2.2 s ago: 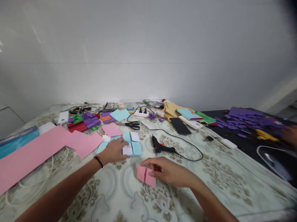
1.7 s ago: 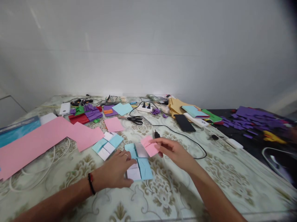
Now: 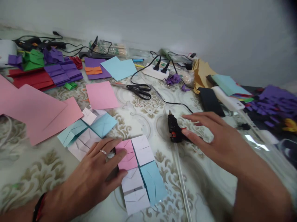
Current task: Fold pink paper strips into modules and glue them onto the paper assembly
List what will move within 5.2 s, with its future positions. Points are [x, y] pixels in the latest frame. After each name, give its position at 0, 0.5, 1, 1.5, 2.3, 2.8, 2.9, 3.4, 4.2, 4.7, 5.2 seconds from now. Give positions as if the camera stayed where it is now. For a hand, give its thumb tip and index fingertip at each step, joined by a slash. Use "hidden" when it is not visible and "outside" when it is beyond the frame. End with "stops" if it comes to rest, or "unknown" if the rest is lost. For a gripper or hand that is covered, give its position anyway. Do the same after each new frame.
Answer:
folded pink paper module: [126, 155] [116, 157] [95, 169] stops
black hot glue gun: [176, 131] [178, 131] [179, 135] [157, 152] [154, 156] [155, 156] [156, 155] [163, 153] [171, 154] [171, 156] [172, 157]
left hand: [122, 166]/[129, 153] [106, 165]/[111, 153] [126, 211]/[139, 176] [136, 209]/[141, 182] [136, 215]/[140, 185] [136, 216]/[141, 185] [136, 215]/[141, 185] [136, 213]/[141, 184] [136, 214]/[140, 184] [136, 214]/[141, 184] [136, 211]/[141, 184]
right hand: [181, 133]/[179, 122] [186, 136]/[180, 127] [169, 136]/[168, 139] [145, 155]/[149, 158] [141, 157]/[150, 162] [142, 158]/[152, 162] [144, 158]/[153, 162] [149, 156]/[163, 161] [156, 159]/[171, 163] [158, 159]/[168, 162] [158, 162]/[175, 165]

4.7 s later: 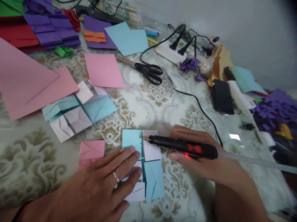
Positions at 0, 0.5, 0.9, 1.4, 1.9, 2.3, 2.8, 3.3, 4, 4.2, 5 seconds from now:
black hot glue gun: [182, 147] [182, 149] [183, 153] [181, 158] [176, 151] [167, 149] [166, 150] [168, 158] [170, 166] [171, 165] [180, 165]
left hand: [133, 200]/[140, 172] [134, 198]/[140, 172] [133, 198]/[140, 172] [131, 196]/[139, 175] [132, 198]/[140, 176] [130, 197]/[140, 176] [131, 198]/[140, 176] [131, 196]/[140, 176] [129, 193]/[139, 177] stops
right hand: [164, 150]/[174, 153] [163, 153]/[181, 157] [163, 157]/[185, 161] [163, 166]/[185, 167] [158, 157]/[164, 154] [149, 151]/[160, 155] [148, 151]/[161, 156] [149, 163]/[166, 162] [150, 170]/[170, 171] [153, 171]/[162, 167] [159, 167]/[178, 170]

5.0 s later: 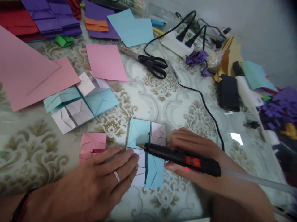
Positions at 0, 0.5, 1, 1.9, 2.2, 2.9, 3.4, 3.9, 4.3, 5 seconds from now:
folded pink paper module: [93, 147] [93, 147] [93, 147] [93, 147] [93, 147] [93, 147] [93, 147] [93, 147] [93, 147] [84, 157]
black hot glue gun: [182, 159] [196, 160] [197, 145] [178, 149] [187, 150] [183, 140] [185, 138] [186, 132] [203, 103] [196, 106]
left hand: [129, 185]/[139, 169] [127, 182]/[137, 171] [128, 182]/[137, 170] [128, 181]/[136, 170] [129, 181]/[137, 169] [129, 180]/[137, 169] [128, 180]/[136, 169] [127, 183]/[136, 168] [126, 186]/[136, 174] [80, 154]/[91, 146]
right hand: [160, 160]/[179, 164] [172, 160]/[194, 167] [176, 150]/[187, 153] [157, 154]/[171, 156] [165, 153]/[182, 158] [162, 143]/[182, 152] [169, 141]/[184, 148] [179, 141]/[189, 146] [198, 109]/[205, 110] [229, 109]/[216, 108]

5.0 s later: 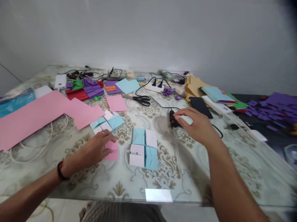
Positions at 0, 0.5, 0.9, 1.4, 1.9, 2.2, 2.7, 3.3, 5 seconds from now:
folded pink paper module: [111, 150] [138, 134] [142, 130] [139, 134] [138, 136] [138, 136] [138, 137] [140, 137] [140, 139]
left hand: [109, 148]/[114, 143] [140, 131]/[137, 119] [137, 123]/[135, 115] [133, 159]/[135, 154] [133, 159]/[137, 153] [132, 159]/[136, 154] [132, 159]/[137, 154] [132, 159]/[137, 152] [138, 139]/[133, 148]
right hand: [177, 117]/[175, 118] [140, 146]/[138, 132] [143, 140]/[143, 128] [140, 141]/[138, 132] [140, 143]/[137, 134] [139, 144]/[137, 135] [140, 142]/[137, 135] [141, 143]/[138, 130] [143, 135]/[146, 138]

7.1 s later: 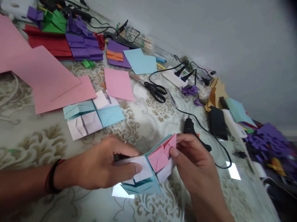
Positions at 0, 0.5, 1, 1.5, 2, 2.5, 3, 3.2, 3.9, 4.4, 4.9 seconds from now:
folded pink paper module: [162, 154] [161, 157] [154, 164] [154, 167] [148, 176] [142, 167] [131, 151] [129, 152] [135, 150] stops
blue and white paper assembly: [148, 171] [147, 173] [147, 178] [153, 190] [148, 197] [147, 188] [145, 174] [144, 175] [148, 171] [145, 174] [147, 174]
right hand: [169, 146]/[171, 142] [168, 149]/[172, 145] [173, 164]/[180, 164] [167, 152]/[168, 165] [154, 163]/[155, 173] [155, 162]/[157, 171] [155, 157]/[147, 152] [153, 159]/[145, 152] [158, 156]/[164, 149] [156, 159]/[155, 165] [160, 158]/[161, 166]

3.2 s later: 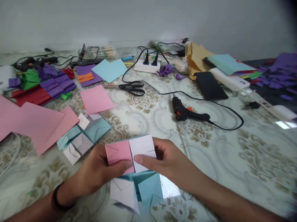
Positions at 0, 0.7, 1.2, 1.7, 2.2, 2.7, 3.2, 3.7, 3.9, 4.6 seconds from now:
folded pink paper module: [120, 158] [121, 154] [122, 156] [123, 156] [123, 154] [124, 155] [125, 161] [130, 168] [130, 171] [129, 169]
blue and white paper assembly: [135, 174] [136, 169] [137, 172] [139, 172] [137, 171] [137, 172] [136, 180] [140, 186] [141, 189] [138, 189]
left hand: [132, 162]/[125, 171] [130, 155]/[128, 166] [129, 156]/[117, 170] [129, 157]/[115, 172] [129, 153]/[118, 168] [129, 155]/[114, 170] [129, 156]/[113, 174] [130, 158]/[118, 175] [130, 161]/[117, 177] [134, 168]/[114, 180]
right hand: [132, 157]/[131, 153] [140, 152]/[139, 144] [139, 156]/[137, 162] [144, 153]/[143, 160] [146, 149]/[147, 156] [152, 133]/[159, 135] [160, 124]/[149, 121] [135, 162]/[144, 165] [134, 165]/[140, 169] [140, 146]/[144, 163]

